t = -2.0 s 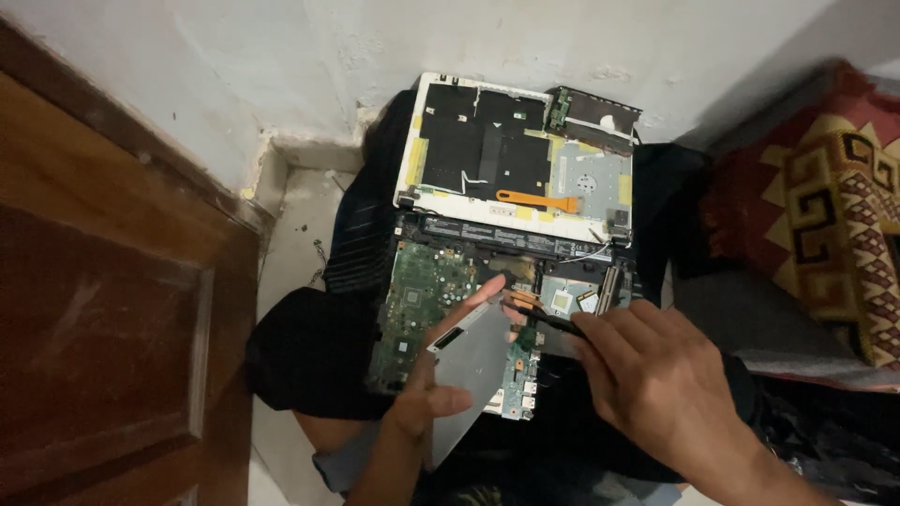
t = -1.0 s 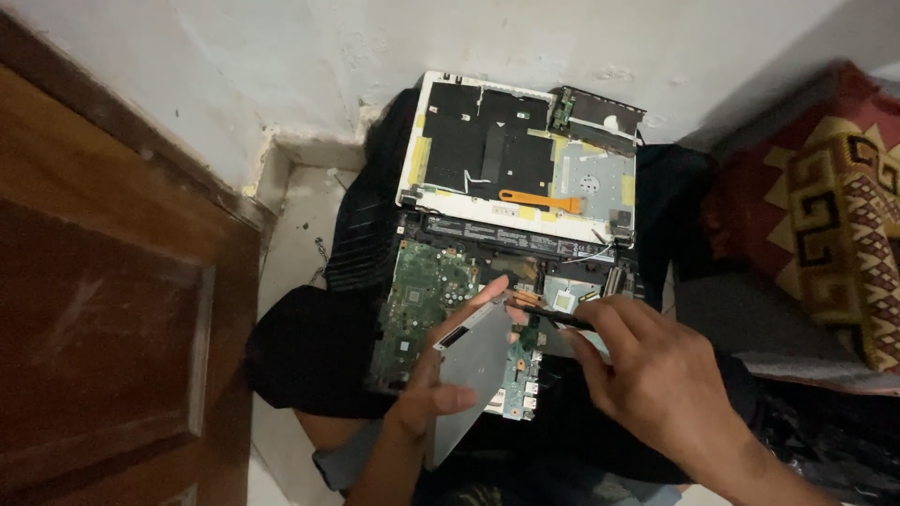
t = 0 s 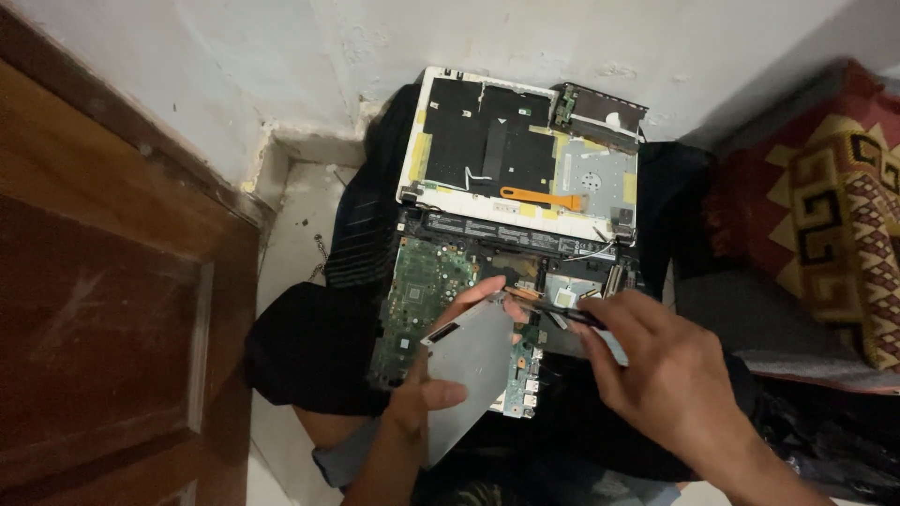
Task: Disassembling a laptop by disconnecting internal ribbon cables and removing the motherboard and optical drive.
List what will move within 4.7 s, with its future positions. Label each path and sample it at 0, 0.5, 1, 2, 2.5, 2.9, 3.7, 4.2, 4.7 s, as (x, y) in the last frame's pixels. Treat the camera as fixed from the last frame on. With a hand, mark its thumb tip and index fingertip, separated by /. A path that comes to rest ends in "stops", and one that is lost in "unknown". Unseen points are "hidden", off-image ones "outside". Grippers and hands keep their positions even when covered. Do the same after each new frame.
silver optical drive: (468, 368) (362, 375) (327, 393) (313, 327) (348, 336) (499, 275) (428, 305) (387, 334) (435, 298)
black screwdriver: (567, 312) (561, 375) (553, 371) (621, 171) (587, 156) (635, 300) (579, 341) (612, 319) (598, 305)
green motherboard: (451, 316) (451, 316) (462, 322) (509, 134) (495, 139) stops
heatsink with copper pipe: (596, 295) (596, 295) (596, 295) (596, 295) (596, 295) (596, 295) (591, 333) (612, 312) (598, 305)
left hand: (466, 387)/(498, 279) (327, 390)/(380, 283) (324, 329)/(336, 299) (320, 252)/(335, 257) (351, 240)/(385, 246) (449, 238)/(499, 194) (392, 307)/(426, 224) (323, 327)/(396, 249) (389, 268)/(450, 229)
right hand: (578, 332)/(584, 302) (546, 377)/(554, 359) (537, 383)/(541, 389) (603, 199)/(612, 204) (584, 166)/(589, 161) (620, 306)/(611, 289) (591, 363)/(579, 335) (617, 326)/(589, 303) (605, 309)/(587, 294)

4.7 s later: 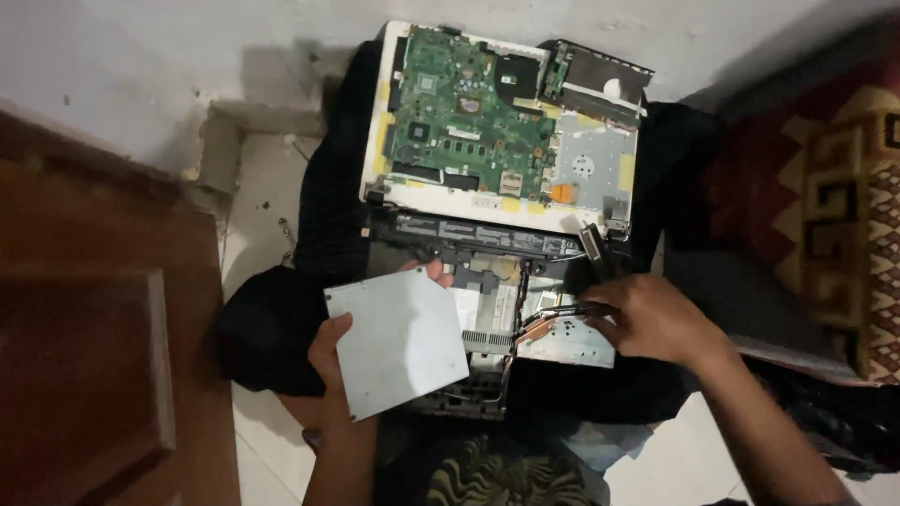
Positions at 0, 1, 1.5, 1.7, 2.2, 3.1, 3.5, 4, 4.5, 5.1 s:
silver optical drive: (398, 342) (435, 293) (432, 296) (438, 293) (438, 287) (436, 289) (436, 288) (433, 291) (438, 292) (441, 290)
black screwdriver: (579, 309) (483, 318) (528, 334) (539, 315) (511, 255) (499, 257) (482, 250) (476, 244) (475, 242) (516, 244)
left hand: (342, 318)/(414, 252) (418, 251)/(392, 226) (445, 262)/(439, 234) (477, 259)/(463, 241) (478, 252)/(468, 238) (470, 252)/(466, 238) (470, 252)/(468, 238) (474, 254)/(464, 246) stops
right hand: (587, 314)/(569, 296) (462, 346)/(498, 304) (526, 353)/(530, 334) (547, 338)/(548, 314) (523, 265)/(522, 255) (508, 274)/(510, 253) (516, 266)/(494, 273) (482, 243)/(487, 243) (480, 234)/(478, 229) (538, 239)/(531, 234)

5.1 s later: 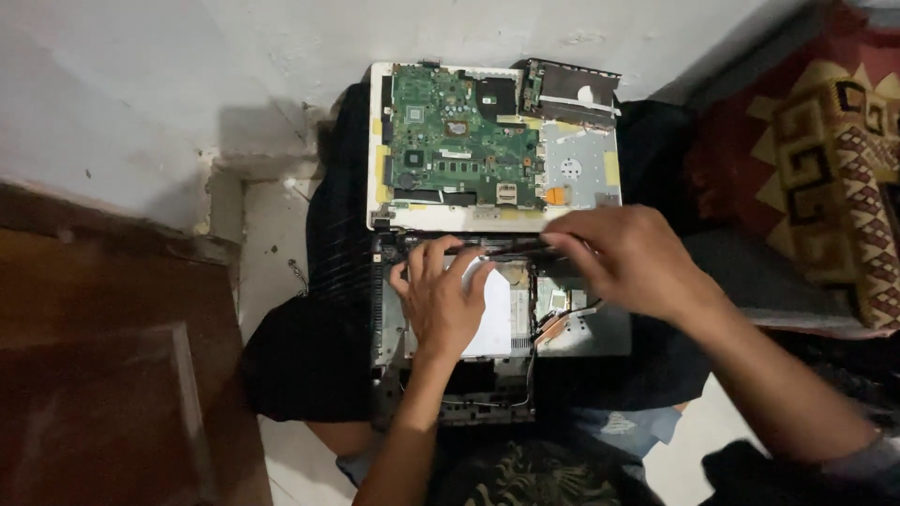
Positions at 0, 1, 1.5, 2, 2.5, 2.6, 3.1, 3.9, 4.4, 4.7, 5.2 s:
black screwdriver: (530, 247) (598, 320) (576, 322) (478, 278) (432, 269) (431, 269) (415, 259) hidden hidden hidden hidden
left hand: (490, 265)/(480, 259) (425, 223)/(434, 220) (410, 253)/(407, 236) (446, 299)/(396, 274) (456, 291)/(407, 269) stops
right hand: (550, 239)/(542, 236) (642, 324)/(628, 321) (615, 331)/(604, 311) (504, 289)/(494, 272) (446, 277)/(444, 262) (446, 277)/(444, 266) (442, 276)/(456, 268) (419, 264)/(410, 261) (386, 270)/(406, 255) (384, 263)/(407, 261) (391, 266)/(417, 260)

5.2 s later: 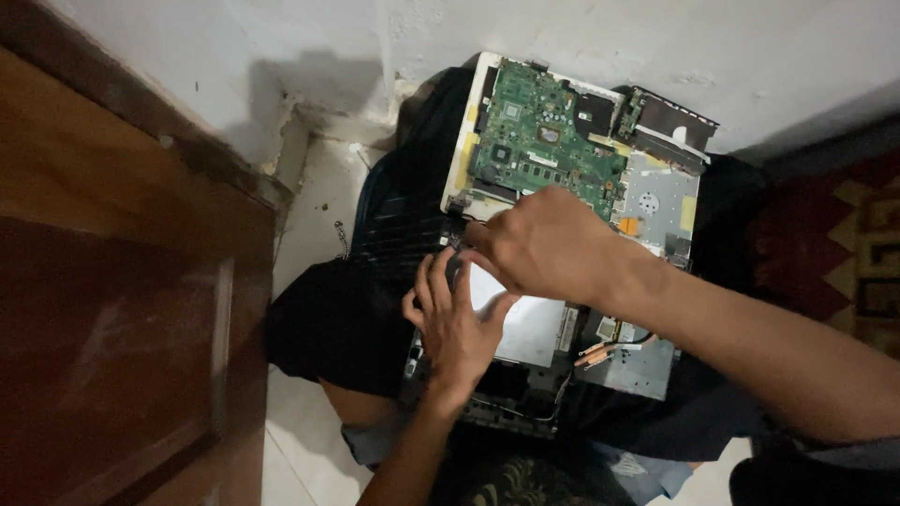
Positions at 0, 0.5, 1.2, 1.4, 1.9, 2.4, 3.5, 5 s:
black screwdriver: hidden hidden (491, 251) (487, 252) (487, 248) (518, 243) (607, 316) (623, 328)
left hand: (518, 297)/(468, 260) (517, 297)/(469, 263) (520, 296)/(467, 259) (520, 295)/(466, 260) (522, 296)/(467, 260) (523, 294)/(468, 259) (544, 308)/(549, 300) (477, 259)/(475, 238)
right hand: (479, 250)/(502, 250) (483, 265)/(464, 228) (499, 251)/(476, 229) (499, 244)/(491, 233) (500, 238)/(513, 246) (540, 235)/(524, 213) (638, 313)/(626, 294) (659, 340)/(651, 322)

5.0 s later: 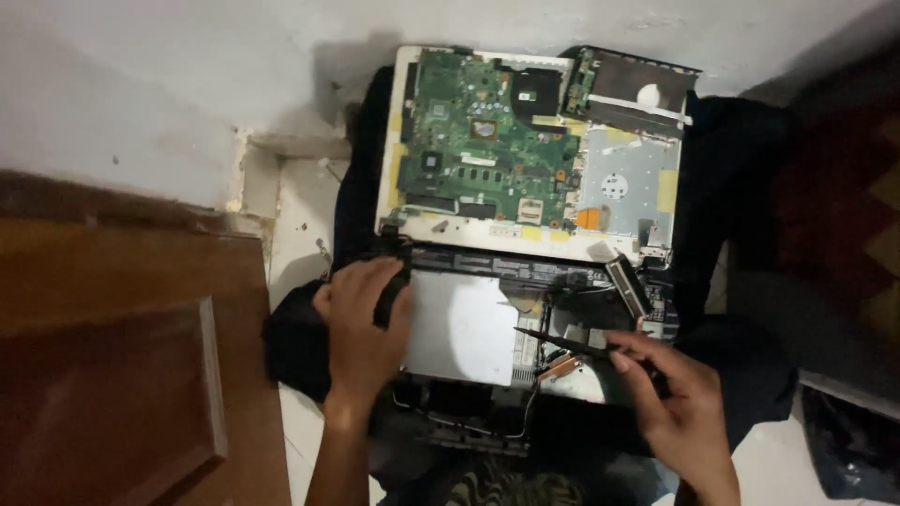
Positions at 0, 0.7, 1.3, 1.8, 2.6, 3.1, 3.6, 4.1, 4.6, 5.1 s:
silver optical drive: (460, 327) (460, 327) (460, 326) (467, 322) (480, 323) (469, 326) (459, 329) (461, 328) (442, 333) (439, 334)
black screwdriver: (577, 347) (444, 413) (412, 403) (422, 405) (397, 395) (390, 398) (380, 397) stops
left hand: (407, 291)/(404, 267) (432, 382)/(402, 329) (453, 318)/(437, 267) (461, 317)/(443, 267) (470, 313)/(458, 264) (458, 317)/(453, 272) (450, 320)/(443, 277) (453, 318)/(445, 273) (424, 323)/(439, 276) (423, 325)/(438, 275)
right hand: (617, 360)/(609, 338) (452, 432)/(451, 406) (421, 426)/(420, 403) (427, 431)/(427, 403) (429, 424)/(417, 430) (415, 405)/(425, 431) (401, 441)/(381, 411) (377, 437)/(378, 409) (397, 433)/(373, 402) (396, 429)/(367, 405)

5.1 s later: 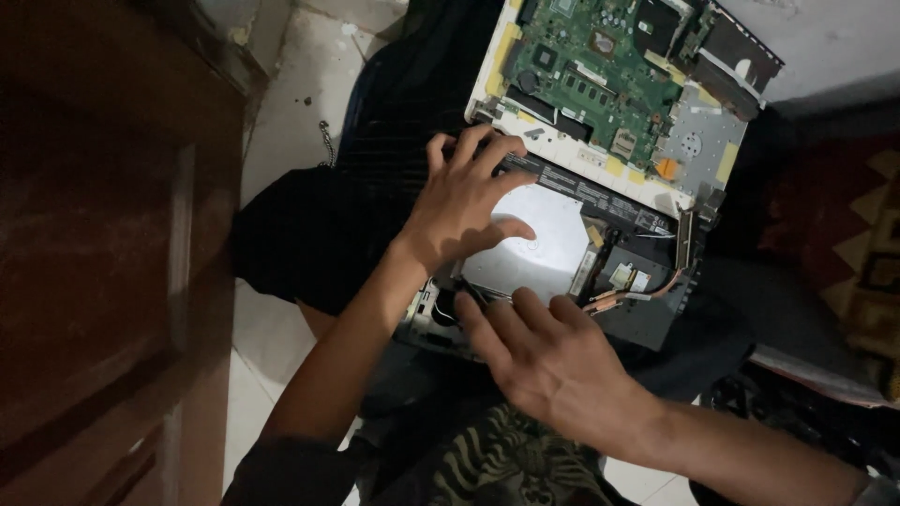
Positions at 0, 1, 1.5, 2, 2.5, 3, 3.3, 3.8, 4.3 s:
black screwdriver: (478, 295) (473, 293) (470, 292) (472, 291) (484, 291) (544, 295) (576, 297) (604, 311) (627, 307)
left hand: (538, 226)/(530, 184) (543, 235)/(529, 183) (537, 233)/(530, 185) (538, 234)/(531, 185) (540, 238)/(529, 181) (535, 234)/(532, 180) (528, 215)/(529, 203) (557, 283)/(553, 288) (545, 152)/(546, 152)
right hand: (492, 330)/(465, 300) (481, 319)/(489, 307) (512, 303)/(477, 298) (502, 305)/(483, 292) (502, 311)/(502, 296) (571, 306)/(572, 294) (610, 310)/(614, 306) (633, 322)/(636, 316) (654, 323)/(655, 317)

